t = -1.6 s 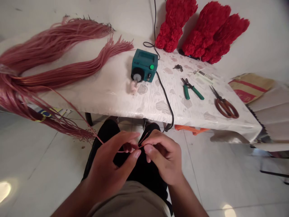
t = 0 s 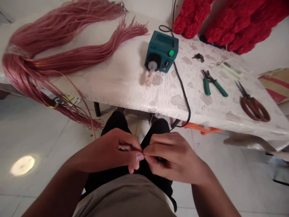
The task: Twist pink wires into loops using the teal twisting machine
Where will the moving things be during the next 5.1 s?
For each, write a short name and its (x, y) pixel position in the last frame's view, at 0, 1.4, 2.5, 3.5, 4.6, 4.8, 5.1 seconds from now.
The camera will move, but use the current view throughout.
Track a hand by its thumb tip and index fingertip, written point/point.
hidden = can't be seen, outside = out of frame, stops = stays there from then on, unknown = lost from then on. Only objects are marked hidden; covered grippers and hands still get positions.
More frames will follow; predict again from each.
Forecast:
single pink wire: (93, 125) (103, 62) (94, 90) (106, 104) (110, 108) (110, 107) (113, 110)
left hand: (140, 156)/(140, 167) (103, 47)/(107, 57) (133, 82)/(136, 88) (137, 91)/(140, 93) (142, 90)/(145, 90) stops
right hand: (150, 154)/(148, 164) (177, 87)/(175, 91) (157, 75)/(139, 68) (153, 72)/(148, 76) (151, 77)/(146, 75) stops

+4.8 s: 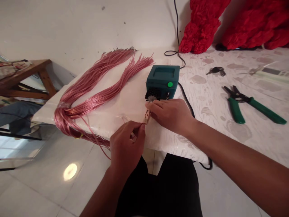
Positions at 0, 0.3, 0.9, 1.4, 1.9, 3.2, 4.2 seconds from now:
single pink wire: (105, 154) (107, 156) (103, 160) (106, 156) (106, 151) (98, 161) (77, 171)
left hand: (140, 127)/(143, 129) (141, 127)/(144, 130) (142, 127)/(143, 129) (141, 128)/(143, 132) (143, 126)/(143, 131) (138, 133)/(138, 140) (125, 169)/(127, 181)
right hand: (152, 109)/(148, 108) (151, 108)/(148, 107) (152, 110)/(148, 107) (152, 109)/(148, 106) (152, 112)/(145, 107) (180, 81)/(176, 78) (135, 172)/(131, 179)

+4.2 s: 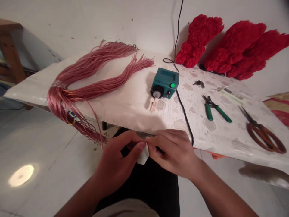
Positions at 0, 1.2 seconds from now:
single pink wire: (101, 142) (108, 152)
left hand: (142, 142)/(145, 149) (151, 167)/(162, 164)
right hand: (153, 141)/(148, 147) (154, 171)/(151, 175)

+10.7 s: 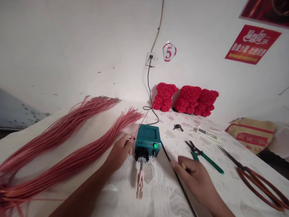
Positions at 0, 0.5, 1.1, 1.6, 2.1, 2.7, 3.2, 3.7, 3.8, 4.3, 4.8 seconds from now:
single pink wire: (131, 139) (131, 138) (132, 140) (132, 139) (131, 140) (133, 139) (122, 148) outside outside outside hidden
left hand: (133, 139)/(133, 144) (134, 139)/(134, 140) (135, 141)/(135, 142) (135, 142)/(135, 142) (135, 141)/(135, 142) (134, 139)/(136, 142) (125, 147)/(128, 151) outside outside unknown
right hand: (172, 160)/(189, 173) (159, 147)/(154, 140) (156, 155)/(154, 139) (155, 155)/(154, 139) (154, 155)/(154, 139) (154, 155)/(154, 139) (173, 154)/(166, 153) outside outside unknown

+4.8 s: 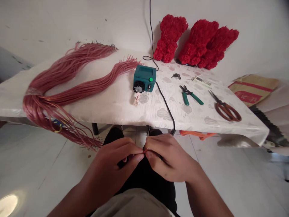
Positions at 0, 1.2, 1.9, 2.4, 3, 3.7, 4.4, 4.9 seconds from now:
single pink wire: (144, 152) (141, 151) (143, 147) (143, 147) (143, 146) (140, 146) (137, 149) (136, 151)
left hand: (140, 152)/(142, 160) (136, 151)/(141, 156) (139, 146)/(141, 154) unknown
right hand: (149, 154)/(157, 159) (148, 152)/(156, 158) (147, 148)/(150, 155) (147, 150)/(150, 154) (149, 147)/(149, 155) (145, 144)/(146, 149) (145, 147)/(149, 157) (144, 150)/(147, 160)

